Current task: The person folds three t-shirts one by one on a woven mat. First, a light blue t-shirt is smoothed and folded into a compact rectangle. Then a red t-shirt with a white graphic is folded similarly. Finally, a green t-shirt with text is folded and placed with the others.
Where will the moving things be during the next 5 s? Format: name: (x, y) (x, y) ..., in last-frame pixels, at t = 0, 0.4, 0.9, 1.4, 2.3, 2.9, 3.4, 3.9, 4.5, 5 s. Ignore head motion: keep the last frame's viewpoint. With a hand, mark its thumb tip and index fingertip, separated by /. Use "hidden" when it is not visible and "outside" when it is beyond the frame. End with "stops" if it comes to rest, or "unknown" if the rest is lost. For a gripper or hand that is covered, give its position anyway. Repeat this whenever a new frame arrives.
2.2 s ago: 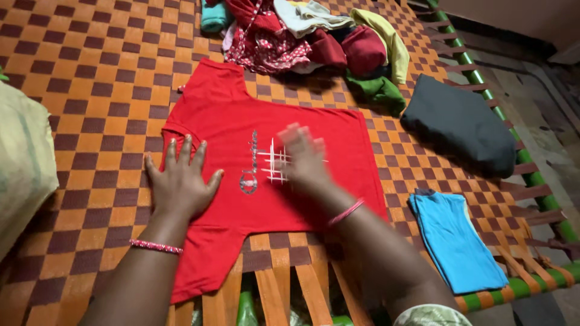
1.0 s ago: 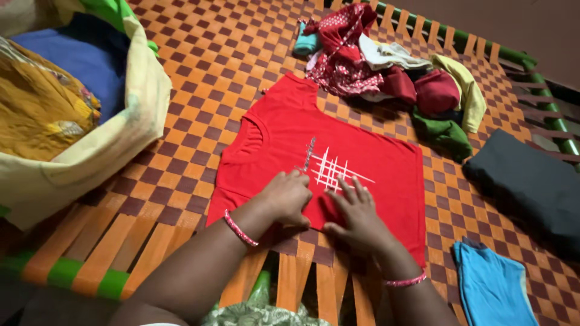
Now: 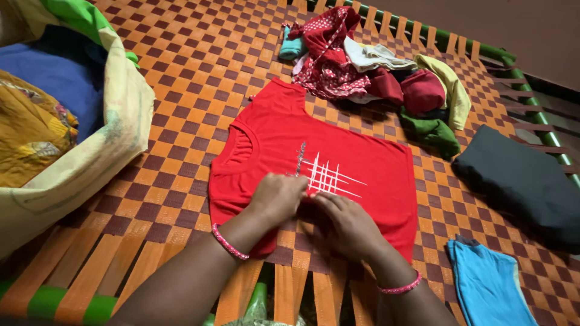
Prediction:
red t-shirt with white graphic: (313, 172) (310, 169) (310, 169) (308, 165) (327, 158) (326, 172) (328, 199) (324, 192) (326, 189) (326, 187)
left hand: (305, 194)/(300, 193) (305, 199)/(299, 192) (303, 185)/(302, 184) (281, 176)/(286, 172) (276, 191)/(276, 175) (252, 197)/(248, 193) (255, 188)/(265, 179) (265, 170)/(267, 151) (252, 166)/(270, 143) (248, 162)/(260, 135)
right hand: (321, 230)/(317, 194) (347, 199)/(353, 175) (332, 220)/(345, 214) (380, 224)/(378, 214) (441, 191)/(446, 191) (467, 219)/(465, 217) (485, 225)/(484, 218) (425, 208)/(427, 192) (412, 197)/(422, 175) (424, 189)/(425, 178)

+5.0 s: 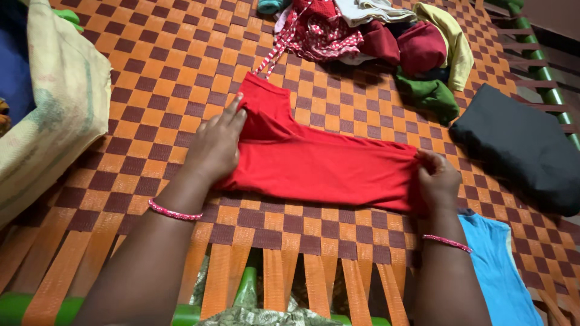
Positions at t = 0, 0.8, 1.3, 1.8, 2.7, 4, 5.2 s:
red t-shirt with white graphic: (317, 165) (316, 160) (311, 158) (311, 160) (343, 164) (291, 182) (292, 176)
left hand: (229, 141)/(241, 109) (234, 123)/(246, 92) (231, 189)/(233, 168) (221, 182)/(229, 156) (210, 107)/(216, 102) (216, 190)/(213, 173) (302, 186)/(297, 152)
right hand: (422, 163)/(423, 152) (412, 169)/(417, 151) (396, 211)/(395, 194) (409, 210)/(404, 196) (524, 178)/(524, 169) (420, 194)/(415, 187) (314, 185)/(324, 155)

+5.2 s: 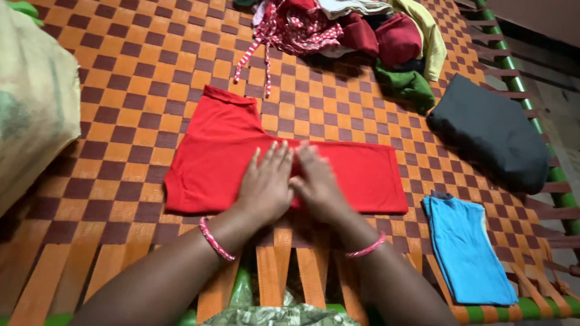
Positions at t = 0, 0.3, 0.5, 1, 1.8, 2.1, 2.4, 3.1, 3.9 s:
red t-shirt with white graphic: (281, 172) (281, 172) (281, 172) (281, 172) (281, 172) (281, 172) (281, 172) (287, 171) (293, 175)
left hand: (289, 180)/(283, 145) (276, 180)/(261, 143) (241, 154)/(214, 121) (286, 187)/(280, 149) (285, 170)/(274, 134) (287, 183)/(273, 147) (253, 158)/(232, 122) (219, 100)/(229, 88) (281, 176)/(259, 134)
right hand: (301, 178)/(310, 148) (321, 171)/(337, 146) (361, 162)/(383, 143) (284, 184)/(293, 151) (330, 160)/(340, 136) (289, 179)/(299, 149) (355, 164)/(375, 143) (372, 161)/(394, 146) (305, 176)/(314, 144)

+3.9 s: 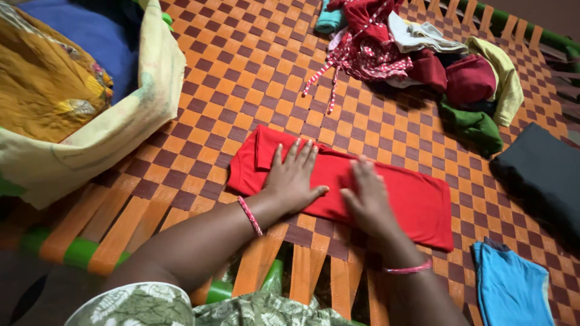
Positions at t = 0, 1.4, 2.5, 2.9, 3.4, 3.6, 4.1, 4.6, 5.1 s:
left hand: (327, 185)/(314, 143) (390, 226)/(381, 183) (306, 167)/(303, 123) (307, 168)/(294, 130) (308, 148)/(307, 143) (340, 200)/(342, 169) (333, 180)/(306, 135) (337, 190)/(335, 152) (313, 159)/(290, 125)
right hand: (348, 191)/(362, 163) (463, 204)/(470, 207) (376, 200)/(377, 180) (353, 217)/(349, 199) (358, 206)/(353, 192) (349, 200)/(348, 170) (356, 187)/(381, 165) (334, 188)/(343, 161) (348, 178)/(370, 158)

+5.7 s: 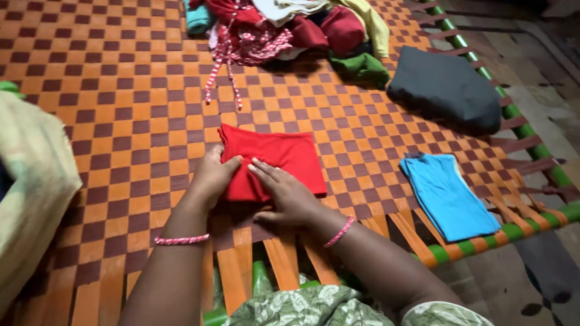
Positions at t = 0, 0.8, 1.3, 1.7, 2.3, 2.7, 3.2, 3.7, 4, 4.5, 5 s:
red t-shirt with white graphic: (272, 163) (423, 145) (471, 201) (469, 197) stops
green t-shirt: (361, 67) (361, 67) (361, 67) (361, 67) (361, 67) (361, 67) (361, 67) (361, 67) (369, 69) (311, 100) (269, 149)
left hand: (241, 156)/(234, 145) (233, 162)/(225, 144) (238, 169)/(231, 150) (236, 169)/(230, 151) (235, 171)/(230, 154) (239, 170)/(233, 155) (245, 169)/(238, 152) (250, 171)/(240, 151) (251, 169)/(242, 151) (253, 167)/(242, 146) (247, 169)/(237, 140)
right hand: (258, 215)/(253, 164) (462, 145)/(441, 121) (439, 173)/(454, 168) (437, 162)/(443, 156) (406, 175)/(416, 154) (415, 174)/(422, 152) (345, 153)/(352, 134) (335, 102)/(342, 88) (337, 100)/(351, 80) (302, 154)/(298, 136) (295, 180)/(293, 165)

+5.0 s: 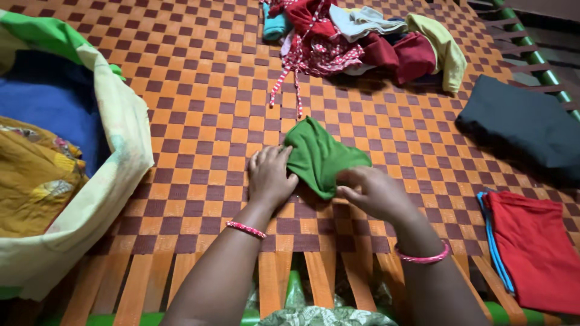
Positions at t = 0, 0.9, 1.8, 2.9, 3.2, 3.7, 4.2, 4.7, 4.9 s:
green t-shirt: (324, 158) (364, 162) (375, 183) (361, 181) (357, 179) (359, 180) (367, 190) (364, 197) (346, 181)
left hand: (293, 174)/(287, 145) (309, 187)/(302, 155) (290, 170)/(287, 168) (287, 123)/(291, 117) (282, 130)/(280, 115) (283, 130)/(270, 122) (307, 130)/(302, 128) (323, 147)/(319, 138) (286, 104)/(280, 98)
right hand: (339, 192)/(340, 177) (444, 156)/(439, 134) (480, 160)/(484, 149) (466, 163)/(477, 154) (466, 165)/(479, 154) (454, 163)/(459, 150) (402, 165)/(410, 145) (361, 187)/(366, 177) (389, 183)/(386, 176)

